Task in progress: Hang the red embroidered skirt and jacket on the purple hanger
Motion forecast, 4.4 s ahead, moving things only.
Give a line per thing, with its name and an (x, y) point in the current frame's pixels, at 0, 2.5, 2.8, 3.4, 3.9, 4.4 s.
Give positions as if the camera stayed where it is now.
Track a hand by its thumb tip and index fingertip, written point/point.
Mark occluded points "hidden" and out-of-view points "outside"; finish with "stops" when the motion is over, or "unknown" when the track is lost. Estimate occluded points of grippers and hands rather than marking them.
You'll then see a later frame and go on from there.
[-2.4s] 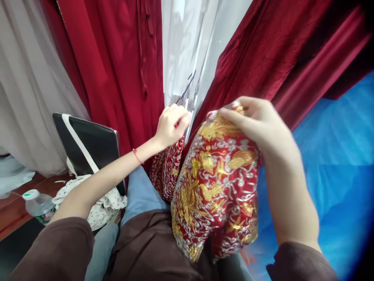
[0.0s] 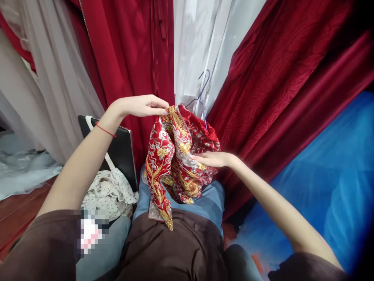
red and gold embroidered jacket: (172, 160) (162, 139) (152, 139) (170, 141) (131, 103) (121, 147)
left hand: (169, 117)/(170, 121) (164, 90)/(164, 87) (151, 90)/(152, 89) (157, 101)/(154, 96) (90, 66)/(86, 62) (87, 184)/(94, 184)

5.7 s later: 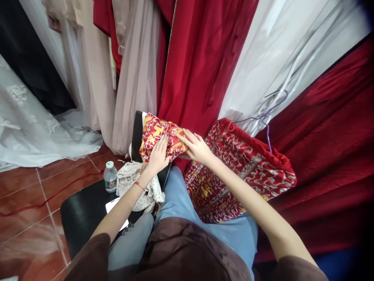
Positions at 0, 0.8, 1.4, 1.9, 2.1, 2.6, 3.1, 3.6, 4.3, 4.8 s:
left hand: (169, 152)/(169, 135) (231, 123)/(224, 125) (227, 134)/(223, 132) (224, 136)/(223, 135) (224, 137)/(222, 134) (224, 137)/(222, 135) (228, 138)/(225, 136) (228, 135)/(224, 135) (229, 136)/(223, 135) (227, 130)/(224, 136)
right hand: (187, 146)/(178, 134) (277, 155)/(277, 145) (288, 143)/(285, 143) (228, 143)/(226, 143) (229, 143)/(225, 144) (233, 146)/(228, 149) (240, 161)/(233, 164) (229, 168)/(224, 173) (237, 152)/(237, 141) (242, 153)/(246, 163)

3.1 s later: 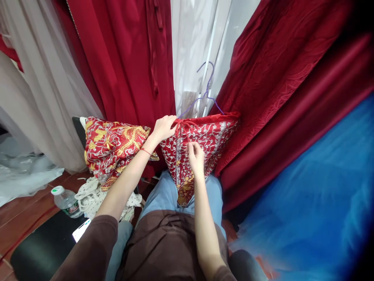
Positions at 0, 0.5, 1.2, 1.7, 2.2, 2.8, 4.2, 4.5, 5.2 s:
left hand: (177, 123)/(176, 121) (176, 120)/(176, 121) (177, 120)/(175, 121) (172, 115)/(175, 122) (174, 116)/(175, 122) (161, 113)/(173, 117) (180, 122)/(178, 127) stops
right hand: (189, 142)/(186, 147) (185, 151)/(182, 158) (185, 135)/(183, 124) (188, 134)/(195, 142) (188, 139)/(193, 149) (209, 149)/(202, 162) (176, 126)/(177, 131) (176, 125)/(178, 133) (177, 128)/(179, 133)

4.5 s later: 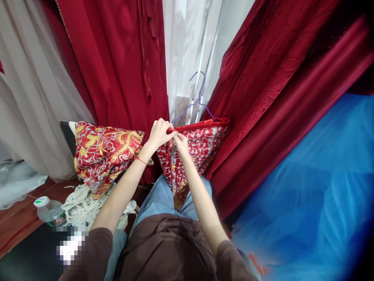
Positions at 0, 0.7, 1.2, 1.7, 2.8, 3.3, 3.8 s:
left hand: (176, 130)/(172, 133) (176, 128)/(174, 131) (175, 127)/(174, 130) (173, 125)/(171, 129) (181, 138)/(174, 130) (172, 127)/(176, 128) (171, 123)/(174, 123)
right hand: (171, 131)/(173, 138) (172, 133)/(174, 138) (171, 133)/(172, 139) (172, 135)/(174, 139) (169, 138)/(172, 143) (167, 134)/(170, 138) (165, 149)/(166, 151)

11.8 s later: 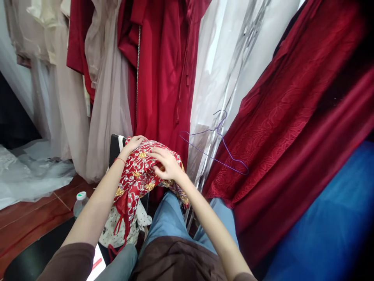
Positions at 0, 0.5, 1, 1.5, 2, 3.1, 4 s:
red embroidered skirt: (146, 168) (151, 167) (151, 167) (150, 167) (149, 167) (181, 184) (201, 196)
left hand: (143, 138)/(147, 141) (143, 138)/(146, 141) (143, 138)/(146, 141) (143, 138)/(145, 141) (143, 138)/(146, 141) (171, 174)/(175, 155) (210, 163)/(204, 166)
right hand: (155, 166)/(148, 155) (220, 145)/(219, 147) (227, 135)/(225, 137) (224, 139)/(222, 138) (154, 177)/(145, 169) (243, 160)/(237, 164) (207, 197)/(219, 196)

